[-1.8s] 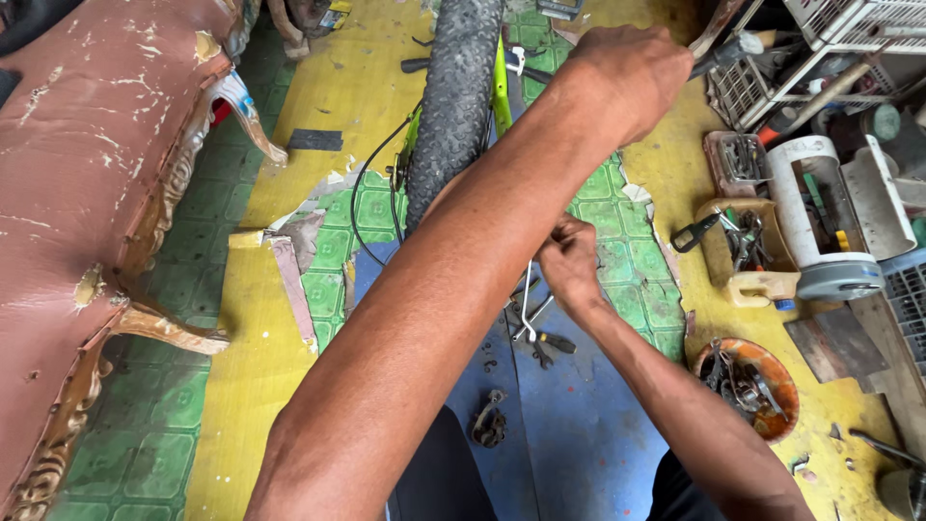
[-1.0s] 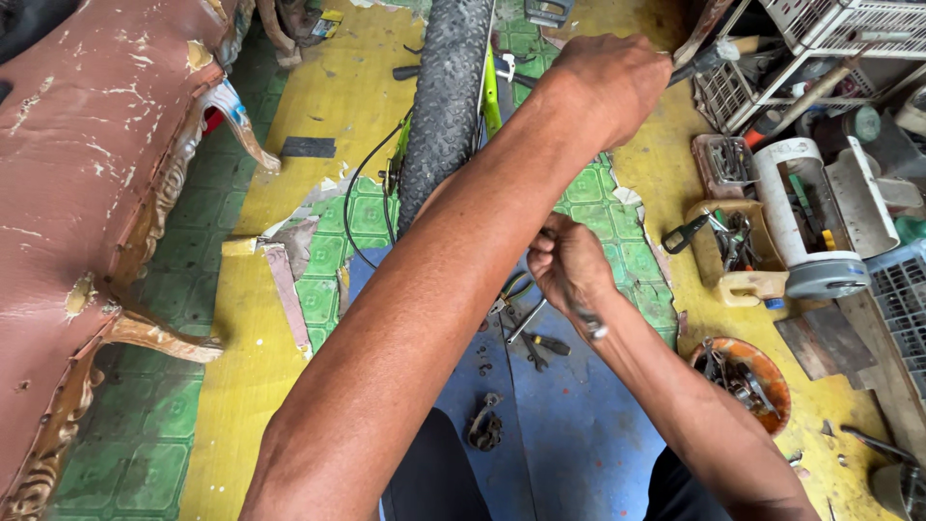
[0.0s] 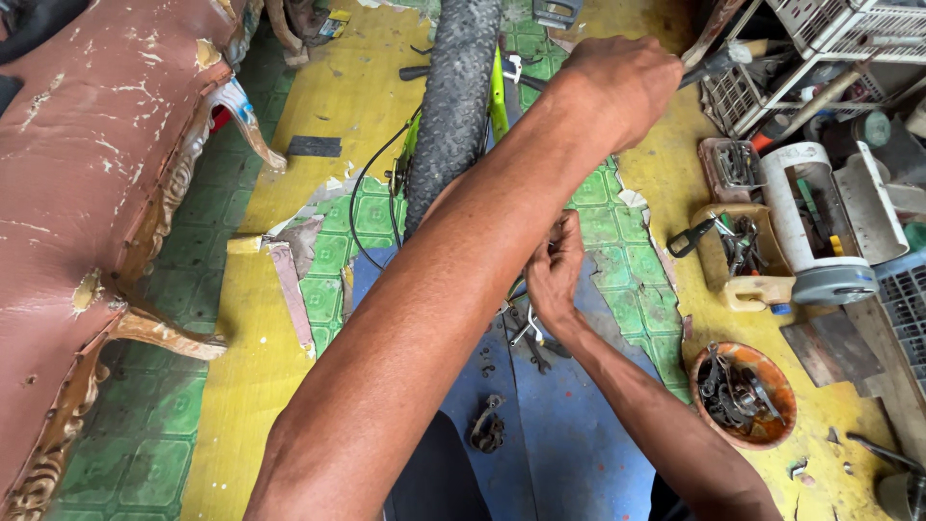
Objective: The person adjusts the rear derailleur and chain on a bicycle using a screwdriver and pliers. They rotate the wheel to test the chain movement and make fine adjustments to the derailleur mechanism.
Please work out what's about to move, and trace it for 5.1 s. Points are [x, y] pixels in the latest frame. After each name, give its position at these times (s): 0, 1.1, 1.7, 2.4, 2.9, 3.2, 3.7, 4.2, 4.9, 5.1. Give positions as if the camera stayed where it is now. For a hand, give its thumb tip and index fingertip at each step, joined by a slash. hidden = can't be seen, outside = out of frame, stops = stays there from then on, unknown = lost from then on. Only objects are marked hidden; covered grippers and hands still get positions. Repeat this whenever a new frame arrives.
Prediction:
lime green bicycle: [451, 148] [450, 149] [449, 150] [521, 181] [546, 175] [521, 175] [476, 150] [466, 144] [599, 164] [594, 166]
silver offset ring wrench: [532, 289] [549, 267] [585, 270] [558, 267] [554, 263] [547, 276] [531, 273] [554, 275] [571, 301] [572, 303]
left hand: [622, 115]/[634, 101] [614, 114]/[631, 101] [615, 112]/[627, 102] [634, 125]/[614, 116] [650, 126]/[633, 105] [644, 124]/[633, 104] [619, 113]/[620, 108] [615, 110]/[616, 107] [665, 127]/[639, 111] [632, 126]/[601, 108]
right hand: [540, 223]/[541, 230] [539, 227]/[532, 210] [546, 205]/[534, 209] [542, 241]/[557, 217] [549, 241]/[556, 215] [543, 213]/[538, 223] [530, 213]/[523, 213] [546, 200]/[542, 212] [567, 269]/[560, 274] [561, 290]/[564, 282]

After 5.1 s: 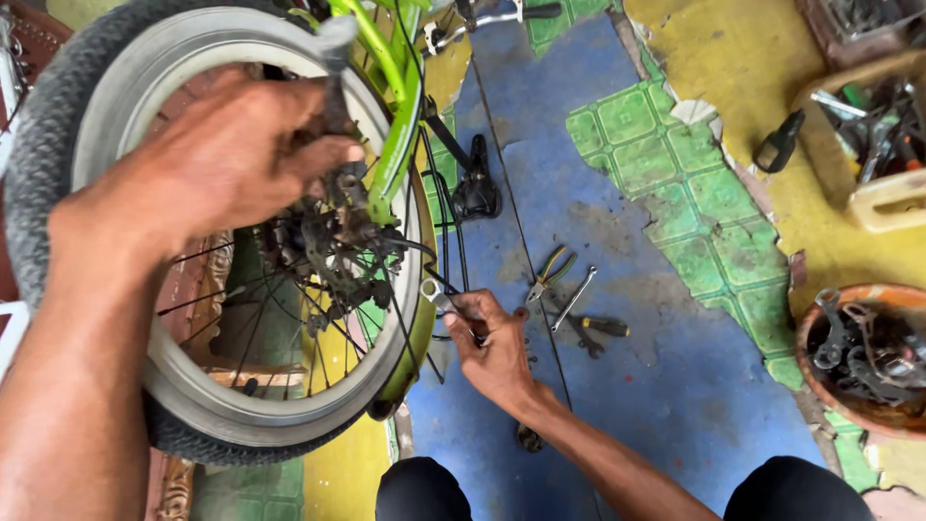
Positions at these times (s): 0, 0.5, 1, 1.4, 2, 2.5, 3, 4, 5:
lime green bicycle: [311, 224] [274, 238] [242, 251] [242, 234] [252, 220] [249, 223] [250, 223] [262, 214] [270, 215]
silver offset ring wrench: [470, 330] [431, 272] [408, 271] [397, 300] [393, 291] [403, 288] [402, 303] [390, 327] [383, 337]
left hand: [337, 160]/[309, 148] [352, 130]/[336, 109] [329, 145]/[322, 120] [347, 129]/[333, 121] [356, 102]/[364, 92] [344, 105]/[357, 98] [351, 99]/[364, 98] [354, 90]/[367, 86] [359, 87]/[375, 88]
right hand: [451, 320]/[458, 307] [412, 263]/[411, 257] [392, 261]/[391, 257] [384, 270]/[393, 268] [369, 247]/[366, 246] [381, 258]/[371, 252] [393, 266]/[390, 253] [372, 274]/[374, 248] [364, 276]/[358, 262]

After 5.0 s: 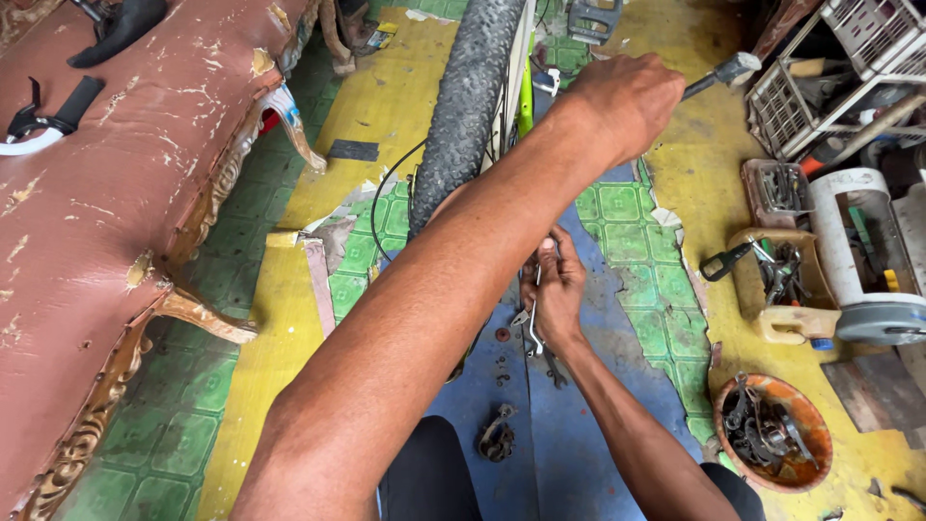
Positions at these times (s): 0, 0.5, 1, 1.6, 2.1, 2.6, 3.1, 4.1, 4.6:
lime green bicycle: [472, 159] [474, 158] [480, 157] [500, 160] [488, 151] [482, 158] [487, 172] [547, 190] [484, 158]
silver offset ring wrench: [537, 297] [585, 306] [532, 328] [606, 322] [542, 355] [574, 314] [567, 317] [563, 262] [546, 298]
left hand: [652, 101]/[650, 106] [658, 102]/[656, 107] [660, 109]/[668, 106] [635, 154]/[670, 98] [650, 118]/[642, 110] [667, 101]/[660, 108] [632, 122]/[627, 118] [654, 134]/[637, 116] [636, 122]/[638, 111]
right hand: [546, 241]/[534, 228] [580, 231]/[575, 228] [540, 251]/[532, 257] [566, 228]/[557, 214] [535, 258]/[537, 261] [560, 242]/[551, 246] [572, 275]/[559, 276] [557, 236]/[547, 220] [552, 220]/[548, 226]

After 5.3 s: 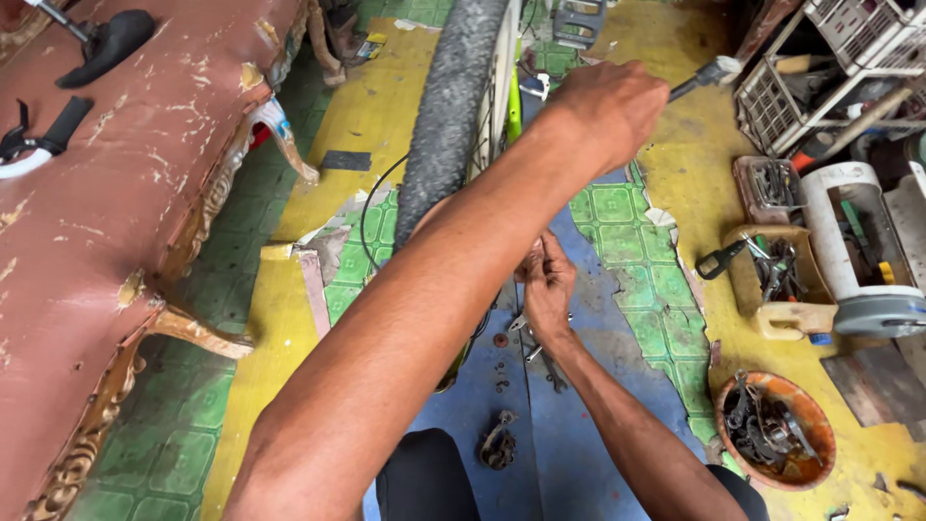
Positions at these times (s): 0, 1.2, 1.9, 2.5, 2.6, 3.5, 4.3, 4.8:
lime green bicycle: [456, 162] [459, 167] [460, 177] [524, 206] [538, 203] [504, 200] [460, 168] [464, 166]
silver offset ring wrench: [527, 297] [530, 327] [560, 348] [602, 427] [603, 427] [558, 266] [535, 291] [529, 315]
left hand: [644, 110]/[637, 112] [645, 109]/[634, 117] [606, 121]/[618, 109] [612, 236]/[605, 220] [634, 225]/[624, 216] [631, 131]/[610, 108] [627, 100]/[621, 102] [635, 113]/[632, 114]
right hand: [533, 241]/[522, 224] [535, 244]/[520, 241] [550, 300]/[545, 295] [589, 377]/[584, 385] [594, 380]/[591, 385] [547, 248]/[553, 253] [536, 236]/[529, 218] [527, 249]/[537, 261]

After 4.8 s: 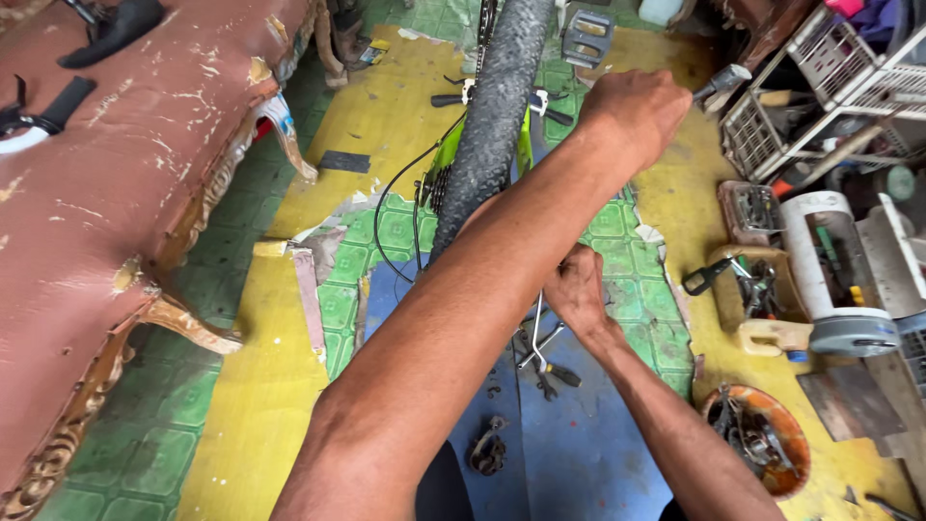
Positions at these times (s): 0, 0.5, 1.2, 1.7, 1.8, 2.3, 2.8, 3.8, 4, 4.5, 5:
lime green bicycle: [485, 166] [497, 167] [497, 225] [482, 192] [486, 190] [494, 187] [501, 183] [489, 189] [489, 191] [488, 202] [488, 207]
silver offset ring wrench: [538, 316] [558, 317] [576, 308] [589, 318] [588, 319] [600, 324] [615, 326] [538, 295] [540, 294] [533, 290] [560, 234]
left hand: [653, 125]/[649, 126] [652, 131]/[659, 122] [510, 14]/[510, 6] [384, 202]/[390, 181] [398, 206]/[405, 186] [407, 203]/[414, 180] [409, 187]/[411, 190] stops
right hand: [539, 251]/[547, 263] [535, 249]/[548, 227] [555, 233]/[546, 244] [543, 231]/[548, 225] [537, 240]/[544, 230] [548, 243]/[552, 235] [581, 235]/[574, 227] [536, 238]/[540, 239] [539, 239]/[543, 233] [537, 242]/[543, 234] [558, 199]/[538, 187]

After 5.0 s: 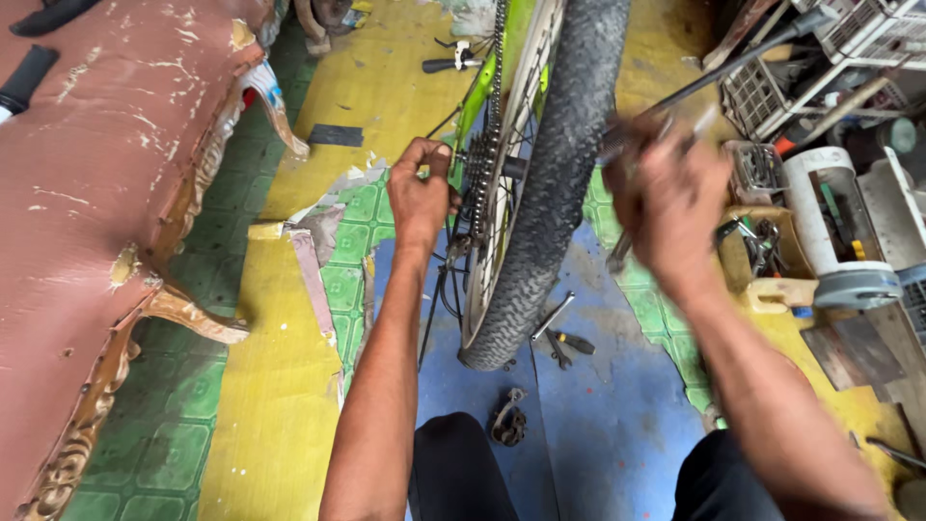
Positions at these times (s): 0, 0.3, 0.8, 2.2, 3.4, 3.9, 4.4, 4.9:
lime green bicycle: [528, 174] [525, 173] [525, 175] [505, 163] [501, 169] stops
silver offset ring wrench: [651, 195] [642, 145] [631, 145] hidden hidden hidden hidden hidden
left hand: [443, 148]/[447, 158] [443, 147]/[446, 157] [445, 148]/[445, 155] [431, 175]/[427, 156] [444, 277]/[405, 246] [443, 271]/[417, 243] [447, 272]/[438, 243] [445, 272]/[445, 246]
right hand: [657, 155]/[617, 144] [556, 91]/[583, 68] [565, 102]/[590, 100] [672, 129]/[621, 125] [632, 82]/[590, 117] [622, 93]/[577, 116] [663, 100]/[610, 120] [662, 115]/[625, 124]

